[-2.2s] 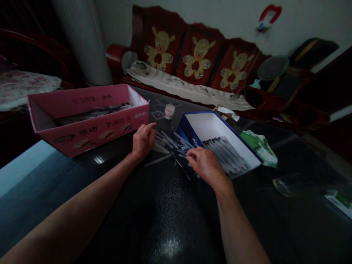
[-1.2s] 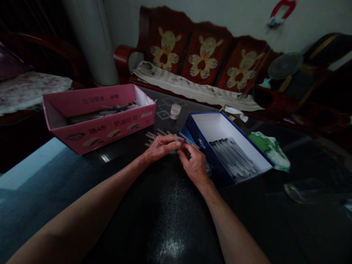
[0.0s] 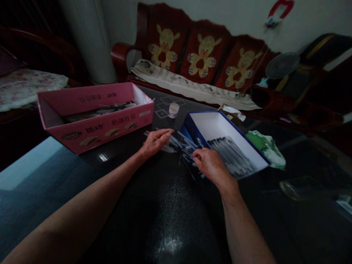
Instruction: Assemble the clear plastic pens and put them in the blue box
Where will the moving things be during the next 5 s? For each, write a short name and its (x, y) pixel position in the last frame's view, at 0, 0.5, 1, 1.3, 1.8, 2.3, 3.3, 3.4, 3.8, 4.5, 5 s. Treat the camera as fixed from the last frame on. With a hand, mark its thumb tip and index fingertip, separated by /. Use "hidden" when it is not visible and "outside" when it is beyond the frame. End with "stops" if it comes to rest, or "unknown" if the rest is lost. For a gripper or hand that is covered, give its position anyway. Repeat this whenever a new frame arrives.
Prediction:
clear plastic pen barrel: (167, 134) (166, 135) (169, 140) (170, 142) (170, 144) (172, 146) (171, 138) (171, 138) (172, 139) (176, 144) (177, 146)
thin pen ink refill: (190, 153) (189, 149) (192, 140) (191, 140) (190, 141) (189, 143) hidden hidden hidden hidden hidden
small pen tip cone: hidden hidden hidden hidden hidden hidden hidden (199, 168) (193, 159) (184, 144) (183, 146)
left hand: (171, 134)/(174, 132) (171, 135)/(173, 132) (174, 142)/(176, 141) (175, 143)/(177, 143) (176, 145)/(178, 144) (177, 148)/(180, 144) (175, 142)/(178, 137) (175, 142)/(178, 138) (175, 143)/(178, 137) (179, 149)/(182, 146) (179, 150)/(182, 149)
right hand: (196, 158)/(193, 160) (193, 154)/(192, 156) (209, 137)/(210, 138) (208, 137)/(208, 138) (207, 137)/(207, 137) (203, 137)/(206, 138) (203, 169)/(200, 170) (201, 170)/(199, 171) (196, 160)/(194, 159) (186, 146)/(184, 142) (184, 148)/(183, 145)

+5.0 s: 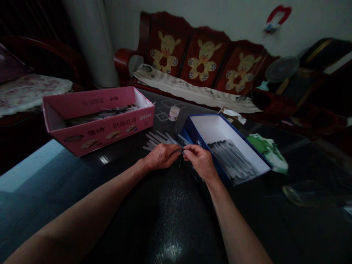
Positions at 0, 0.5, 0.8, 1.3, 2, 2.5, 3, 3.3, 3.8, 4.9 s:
clear plastic pen barrel: (177, 149) (177, 150) (178, 150) (179, 152) (180, 152) (179, 152) (181, 149) (181, 134) (164, 140) (177, 147)
left hand: (179, 153)/(183, 152) (178, 154)/(178, 155) (178, 154)/(178, 155) (180, 155)/(179, 155) (180, 156)/(179, 156) (180, 156)/(179, 156) (180, 154)/(182, 152) (174, 139)/(173, 138) (169, 135)/(172, 129) (180, 150)/(186, 145)
right hand: (184, 150)/(184, 148) (182, 153)/(181, 149) (183, 152)/(182, 152) (184, 152)/(183, 155) (184, 151)/(184, 159) (183, 151)/(183, 159) (183, 147)/(182, 160) (191, 142)/(186, 152) (171, 161)/(167, 164) (191, 144)/(193, 141)

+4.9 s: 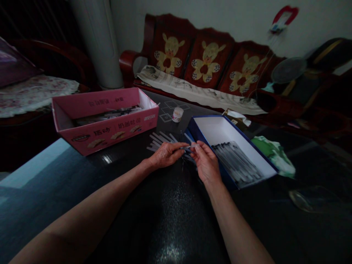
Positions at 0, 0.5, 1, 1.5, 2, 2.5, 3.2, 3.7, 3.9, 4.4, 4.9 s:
clear plastic pen barrel: (180, 148) (181, 150) (181, 151) (183, 150) (181, 143) (239, 152) hidden hidden hidden hidden hidden
clear plastic pen barrel: hidden hidden hidden hidden hidden hidden hidden (178, 149) (182, 139) (164, 141) (167, 137)
clear pen cap: (192, 147) (192, 148) (186, 151) (186, 150) hidden hidden hidden hidden hidden hidden hidden
left hand: (184, 152)/(190, 146) (183, 153)/(191, 148) (182, 154)/(182, 159) (183, 155)/(181, 158) (184, 154)/(191, 146) (174, 145)/(183, 133) (157, 131)/(161, 127) (163, 135)/(166, 131) (170, 137)/(171, 137) (169, 135)/(171, 130) (171, 133)/(173, 129)
right hand: (195, 146)/(197, 143) (194, 147)/(195, 142) (190, 148)/(190, 145) (190, 149)/(190, 146) (190, 155)/(186, 153) (246, 159)/(242, 158) (201, 149)/(196, 146) (183, 155)/(179, 152) (186, 153)/(182, 148) (180, 158)/(173, 155) (191, 155)/(189, 153)

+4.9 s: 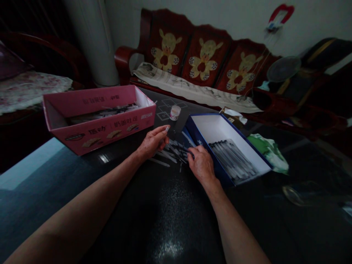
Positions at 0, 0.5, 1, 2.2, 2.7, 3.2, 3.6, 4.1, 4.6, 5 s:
clear plastic pen barrel: (164, 135) (166, 135) (165, 133) (165, 142) (165, 145) (164, 140) (164, 140) (169, 143) (172, 144) (172, 145)
thin pen ink refill: hidden (186, 149) (189, 137) (193, 142) (188, 141) hidden hidden hidden hidden hidden
left hand: (168, 131)/(170, 127) (170, 134)/(172, 130) (170, 135)/(171, 129) (176, 145)/(178, 139) (178, 144)/(180, 140) (173, 141)/(175, 137) (172, 142)/(174, 137) (173, 143)/(175, 139) (175, 145)/(178, 143) (176, 146)/(177, 144)
right hand: (189, 153)/(187, 151) (190, 153)/(189, 154) (205, 143)/(203, 142) (208, 140)/(209, 139) (198, 142)/(197, 142) (180, 150)/(178, 147) (177, 148)/(176, 150) (187, 140)/(188, 139) (185, 142)/(187, 140) (184, 142)/(186, 141)

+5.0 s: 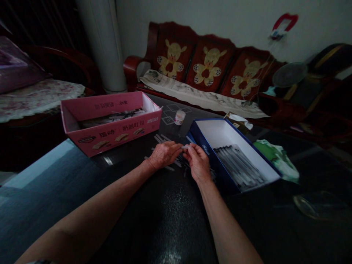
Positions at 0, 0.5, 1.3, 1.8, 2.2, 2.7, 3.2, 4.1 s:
small pen tip cone: hidden hidden hidden hidden (203, 180) (186, 146) (183, 147) hidden
right hand: (189, 147)/(190, 145) (188, 147)/(188, 143) (190, 157)/(187, 155) (209, 178)/(203, 179) (207, 180)/(201, 180) (188, 147)/(186, 143) (185, 149)/(183, 146) (188, 147)/(185, 155)

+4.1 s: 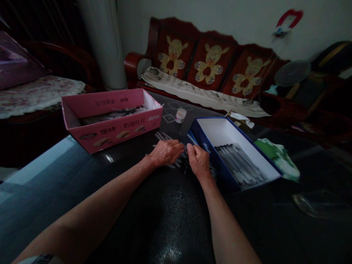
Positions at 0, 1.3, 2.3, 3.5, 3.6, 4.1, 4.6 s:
clear plastic pen barrel: (183, 148) (183, 148) (170, 137) (176, 139) (177, 140) (182, 146) (180, 149)
clear pen cap: hidden hidden hidden (200, 168) (201, 160) (194, 143) (187, 146)
left hand: (183, 150)/(183, 148) (183, 151)/(183, 149) (174, 131)/(176, 130) (180, 139)/(183, 140) (181, 141)/(184, 141) (185, 149)/(191, 144) (184, 149)/(182, 156)
right hand: (189, 145)/(186, 153) (188, 145)/(187, 156) (170, 147)/(162, 157) (203, 171)/(200, 170) (201, 162)/(198, 159) (197, 140)/(198, 140) (190, 143)/(191, 142)

